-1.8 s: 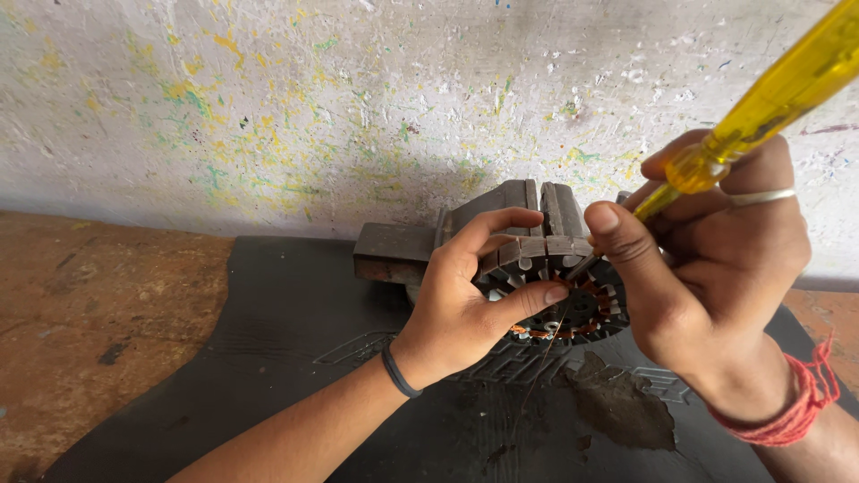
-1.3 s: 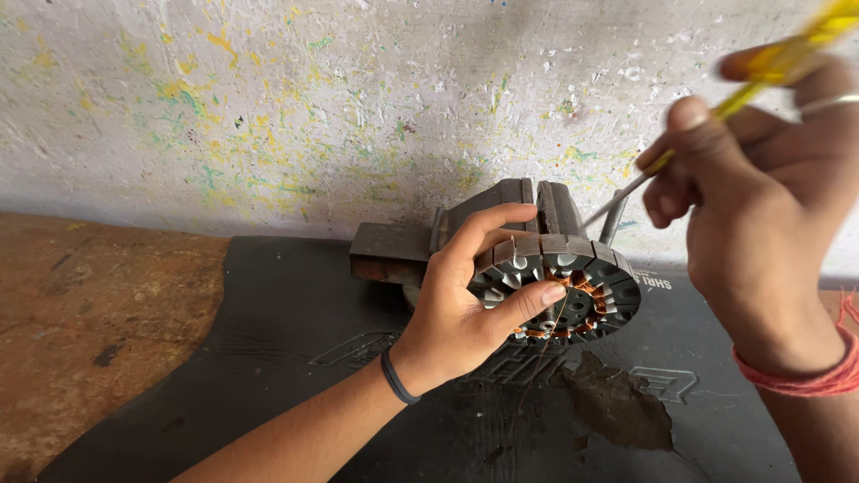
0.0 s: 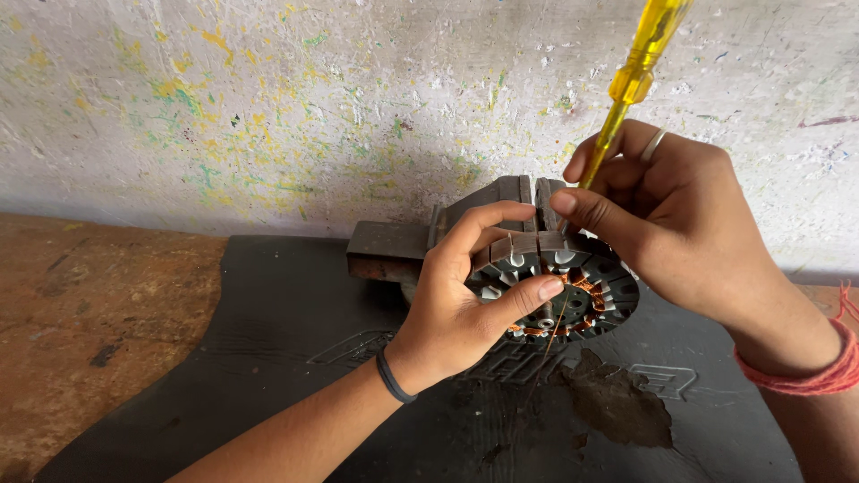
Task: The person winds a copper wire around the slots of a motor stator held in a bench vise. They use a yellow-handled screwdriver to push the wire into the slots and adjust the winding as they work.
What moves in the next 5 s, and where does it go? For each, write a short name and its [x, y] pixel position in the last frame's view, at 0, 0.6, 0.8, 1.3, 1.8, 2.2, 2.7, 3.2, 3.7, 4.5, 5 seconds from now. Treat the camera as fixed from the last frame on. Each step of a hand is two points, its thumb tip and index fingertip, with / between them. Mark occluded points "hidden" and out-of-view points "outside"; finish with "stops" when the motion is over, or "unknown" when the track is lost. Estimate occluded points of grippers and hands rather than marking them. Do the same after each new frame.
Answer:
yellow-handled screwdriver: [625, 97] [635, 98] [652, 91] [711, 140] [682, 210] [732, 163] [678, 301] [656, 335] stops
thin copper wire: [545, 357] [545, 357] [545, 357] [545, 357] [545, 357] [545, 357] [545, 357] [545, 357] [540, 389] [588, 386] [577, 419]
left hand: [556, 289]/[534, 217] [557, 289]/[533, 217] [556, 286]/[531, 213] [557, 292]/[532, 202] [560, 293]/[539, 218] [567, 292]/[544, 213] [524, 286]/[558, 278] [552, 306]/[572, 291] [554, 311]/[558, 300] [535, 292]/[545, 277] [540, 304]/[557, 250]
right hand: [565, 201]/[573, 187] [569, 196]/[583, 189] [586, 189]/[593, 179] [598, 207]/[626, 200] [586, 244]/[604, 235] [682, 232]/[687, 223] [701, 358]/[713, 344] [679, 240]/[675, 260] [556, 359]/[583, 369] [605, 292]/[612, 272] [576, 317]/[586, 300]

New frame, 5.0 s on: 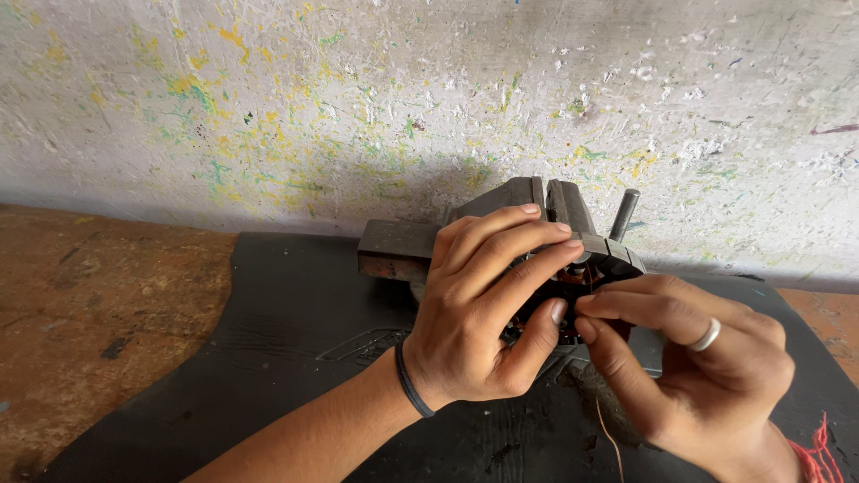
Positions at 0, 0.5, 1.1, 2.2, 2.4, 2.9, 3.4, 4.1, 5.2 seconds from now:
thin copper wire: [600, 413] [604, 411] [621, 401] [608, 402] [611, 402] [624, 428] [564, 331] [567, 318] [583, 292]
left hand: [553, 302]/[572, 247] [552, 313]/[567, 249] [555, 315]/[565, 251] [544, 305]/[548, 240] [543, 297]/[548, 234] [552, 287]/[563, 231] [555, 286]/[550, 221] [561, 290]/[555, 238] [551, 287]/[557, 252]
right hand: [589, 315]/[600, 298] [593, 298]/[608, 268] [624, 277]/[628, 261] [611, 282]/[625, 261] [617, 282]/[629, 265] [616, 278]/[635, 273] [580, 326]/[579, 316] [585, 326]/[583, 316] [587, 303]/[602, 282]

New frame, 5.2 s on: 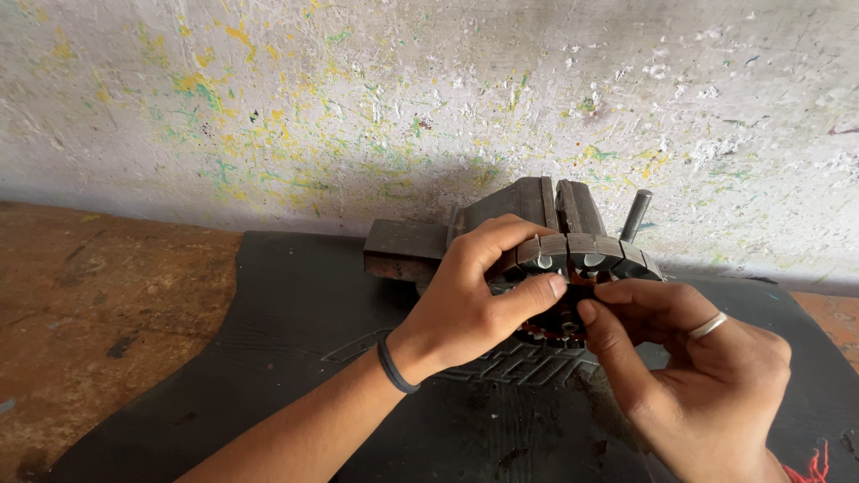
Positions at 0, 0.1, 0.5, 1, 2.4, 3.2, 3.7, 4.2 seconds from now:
thin copper wire: [591, 295] [593, 297] [570, 323] [552, 346] [540, 464] [605, 356] [608, 359] [612, 363]
left hand: [557, 289]/[563, 254] [564, 287]/[563, 260] [573, 288]/[568, 259] [569, 291]/[559, 269] [562, 313]/[595, 299] [576, 316]/[576, 298] [574, 320]/[574, 306] [571, 311]/[569, 301]
right hand: [594, 306]/[609, 284] [599, 311]/[609, 291] [561, 362]/[585, 370] [510, 477]/[516, 465] [544, 406]/[545, 404] [625, 367]/[610, 373] unknown

